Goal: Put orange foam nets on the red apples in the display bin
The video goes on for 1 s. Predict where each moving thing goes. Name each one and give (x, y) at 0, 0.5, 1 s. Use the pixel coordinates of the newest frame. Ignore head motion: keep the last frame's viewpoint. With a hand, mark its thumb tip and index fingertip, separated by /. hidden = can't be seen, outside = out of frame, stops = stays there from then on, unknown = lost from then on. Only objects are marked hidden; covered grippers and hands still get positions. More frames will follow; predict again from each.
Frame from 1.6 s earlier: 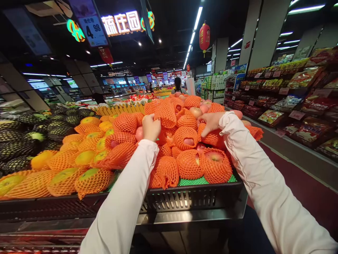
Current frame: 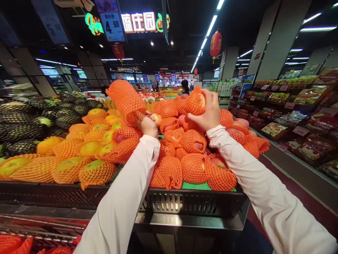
orange foam net sleeve: (127, 101) (122, 104) (181, 114)
red apple in orange foam net: (196, 103) (194, 123) hidden
left hand: (139, 111)/(149, 109) (143, 111)/(147, 109) (175, 124)/(175, 117)
right hand: (189, 114)/(198, 93) (156, 144)/(150, 131) (175, 133)/(171, 128)

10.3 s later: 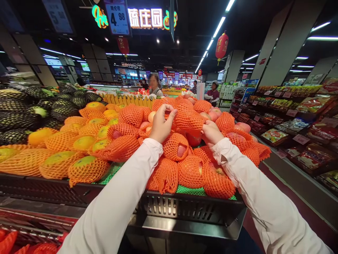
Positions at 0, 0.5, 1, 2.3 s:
orange foam net sleeve: (189, 120) (188, 120) (180, 112) (199, 144)
left hand: (178, 109)/(173, 113) (189, 124)/(179, 111) (187, 118)/(172, 107) (188, 120)/(187, 130)
right hand: (190, 124)/(196, 122) (193, 119)/(194, 116) (199, 115)/(200, 112) (197, 116)/(197, 125)

